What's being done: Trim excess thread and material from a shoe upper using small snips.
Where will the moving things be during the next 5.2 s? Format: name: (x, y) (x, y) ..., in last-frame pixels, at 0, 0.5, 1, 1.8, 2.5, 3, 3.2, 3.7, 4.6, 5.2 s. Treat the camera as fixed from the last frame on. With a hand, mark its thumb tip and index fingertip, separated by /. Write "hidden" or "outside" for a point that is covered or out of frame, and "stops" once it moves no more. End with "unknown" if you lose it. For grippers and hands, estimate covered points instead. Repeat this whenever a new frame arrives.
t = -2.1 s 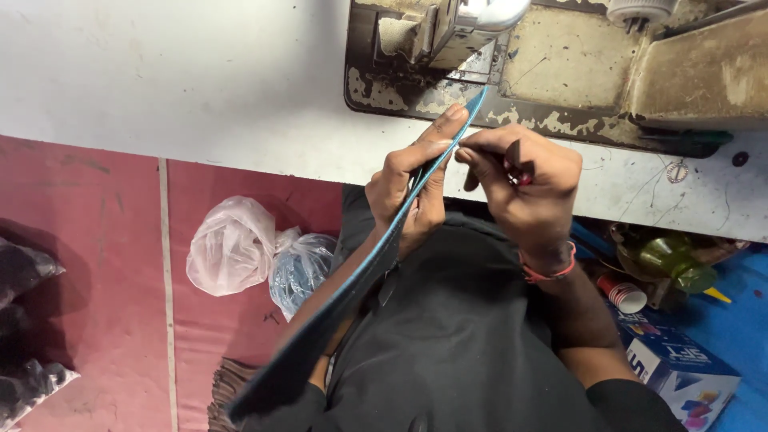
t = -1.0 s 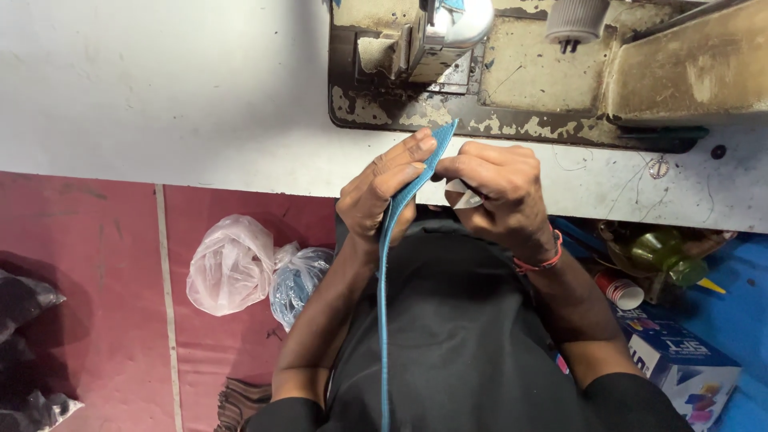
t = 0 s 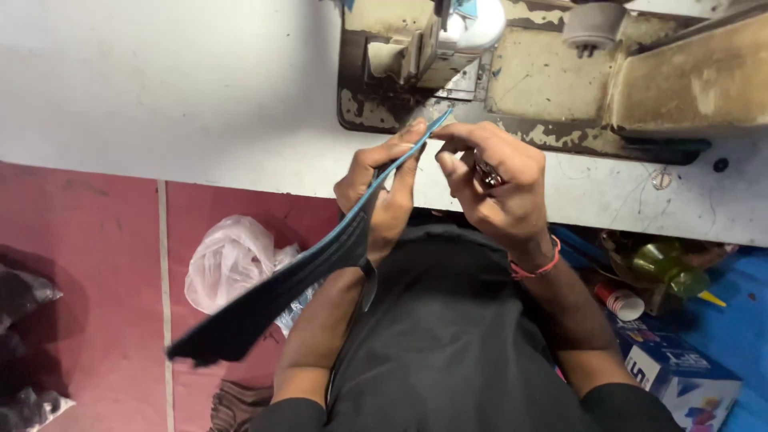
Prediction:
blue and black shoe upper: (342, 242) (389, 248) (394, 248) (379, 243) (388, 239) (389, 241) (385, 243) (381, 245) (325, 186) (331, 205)
red-handled thread snips: (487, 173) (488, 149) (493, 146) (501, 141) (504, 153) (475, 162) (471, 168) (474, 171) (517, 147) (512, 162)
left hand: (417, 143)/(408, 141) (416, 147)/(415, 139) (421, 155)/(421, 143) (419, 158)/(422, 133) (422, 159)/(425, 136) (425, 152)/(427, 137) (424, 154)/(430, 137) (417, 158)/(427, 144) (425, 143)/(411, 129) (443, 168)/(434, 139)
right hand: (450, 148)/(440, 135) (430, 156)/(433, 143) (435, 152)/(440, 153) (446, 147)/(455, 147) (447, 155)/(445, 147) (458, 153)/(441, 139) (460, 165)/(443, 146) (456, 170)/(444, 159) (476, 131)/(477, 109) (487, 165)/(509, 128)

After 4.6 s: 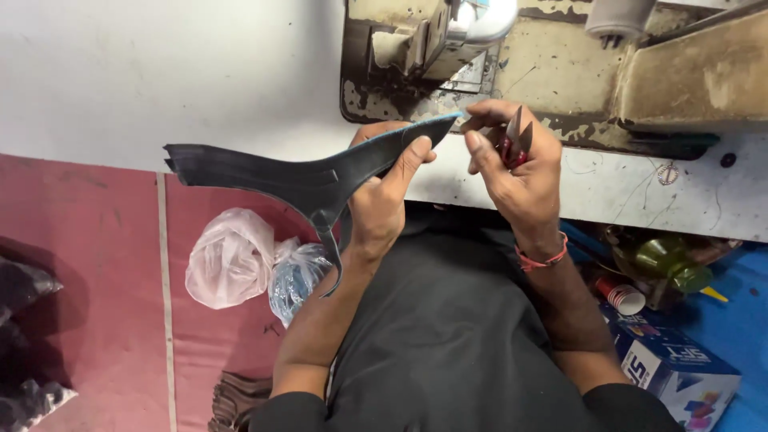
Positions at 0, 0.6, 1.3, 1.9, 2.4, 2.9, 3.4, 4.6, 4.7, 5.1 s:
blue and black shoe upper: (324, 186) (329, 205) (331, 219) (330, 227) (329, 221) (330, 221) (332, 221) (343, 198) (348, 196) (343, 200)
red-handled thread snips: (516, 146) (510, 162) (482, 164) (478, 160) (477, 161) (477, 160) (480, 160) (483, 160) stops
left hand: (424, 143)/(409, 129) (441, 167)/(432, 139) (442, 167)/(441, 140) (436, 159)/(439, 138) (439, 160)/(436, 137) (442, 162)/(439, 137) (443, 161)/(443, 137) (443, 167)/(448, 150) (445, 168)/(450, 151) (438, 160)/(442, 133)
right hand: (474, 130)/(476, 108) (485, 164)/(507, 127) (470, 172)/(492, 130) (469, 168)/(485, 132) (469, 171)/(487, 132) (468, 170)/(485, 133) (469, 169)/(486, 132) (466, 171)/(476, 149) (469, 166)/(483, 151) (463, 162)/(484, 141)

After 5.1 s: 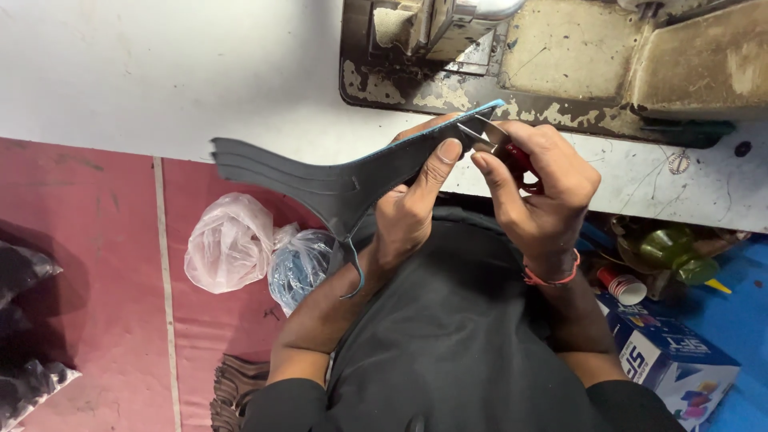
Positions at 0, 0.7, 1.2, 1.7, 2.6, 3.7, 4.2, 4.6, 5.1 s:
blue and black shoe upper: (348, 190) (349, 202) (349, 205) (350, 204) (375, 247) (430, 194) (441, 193) (434, 193) (428, 183)
red-handled thread snips: (499, 146) (497, 146) (495, 146) (495, 148) (504, 172) (490, 145) (494, 134) (514, 123) (491, 139)
left hand: (450, 149)/(454, 121) (456, 146)/(460, 116) (455, 144)/(459, 112) (457, 145)/(468, 124) (450, 131)/(446, 103) (439, 139)/(434, 108) (448, 144)/(441, 109) (428, 134)/(430, 109) (420, 120)/(432, 86)
right hand: (476, 152)/(500, 130) (476, 150)/(496, 126) (477, 150)/(493, 128) (474, 153)/(496, 135) (472, 153)/(471, 148) (462, 139)/(452, 122) (468, 125)/(462, 116) (474, 121)/(471, 102) (448, 144)/(447, 118)

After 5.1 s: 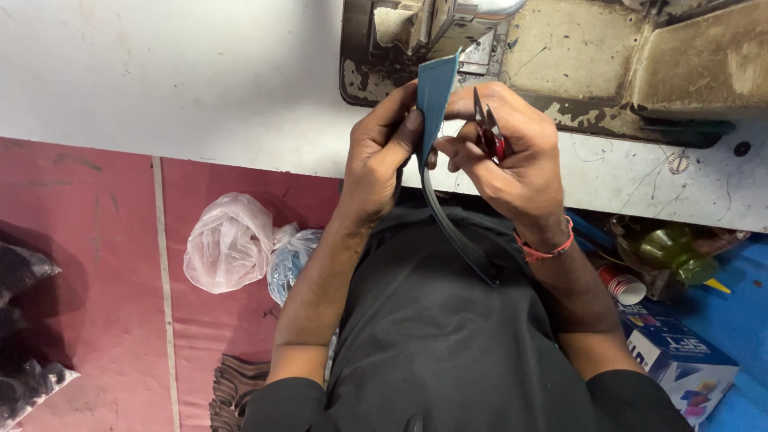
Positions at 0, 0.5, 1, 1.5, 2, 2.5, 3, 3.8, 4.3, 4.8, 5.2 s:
blue and black shoe upper: (426, 180) (408, 177) (408, 199) (388, 170) (406, 199) (393, 203) (409, 194) stops
red-handled thread snips: (490, 134) (473, 154) (459, 185) (438, 206) (509, 135) (531, 124) (556, 137) (498, 140) (495, 140) stops
left hand: (418, 117)/(429, 83) (413, 112)/(420, 121) (414, 114)/(418, 140) (371, 76)/(375, 109) (427, 99)/(433, 91) (459, 162)/(460, 143) (461, 149)/(473, 116) (466, 146)/(481, 107) (462, 147)/(475, 111) stops
right hand: (445, 140)/(444, 114) (454, 153)/(439, 145) (455, 165)/(445, 151) (435, 226)/(416, 216) (468, 114)/(476, 72) (487, 124)/(480, 114) (516, 137)/(565, 78) (485, 152)/(515, 107) (482, 156)/(510, 109) (482, 156)/(509, 110) (479, 156)/(503, 110)

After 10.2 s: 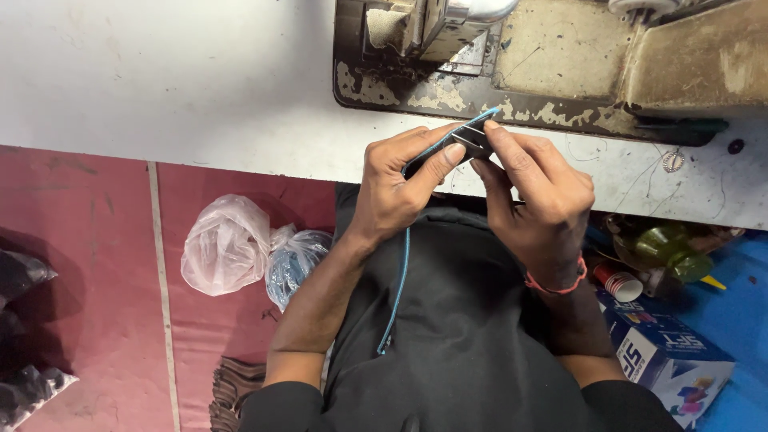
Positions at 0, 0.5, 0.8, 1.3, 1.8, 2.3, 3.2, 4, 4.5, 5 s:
red-handled thread snips: (482, 145) (494, 152) (505, 164) (501, 145) (499, 149) (497, 151) (487, 148) (494, 156) (496, 167) (500, 179)
left hand: (459, 153)/(467, 123) (459, 155)/(476, 134) (466, 161)/(479, 152) (466, 155)/(479, 134) (462, 155)/(477, 126) (460, 155)/(473, 123) (458, 155)/(472, 125) (467, 164)/(484, 139) (467, 180)/(481, 162) (466, 190)/(484, 168)
right hand: (478, 158)/(488, 125) (479, 166)/(495, 124) (502, 160)/(512, 132) (481, 155)/(502, 115) (478, 157)/(500, 119) (479, 159)/(498, 121) (478, 156)/(492, 122) (484, 167)/(507, 127) (487, 177)/(507, 129) (501, 186)/(514, 139)

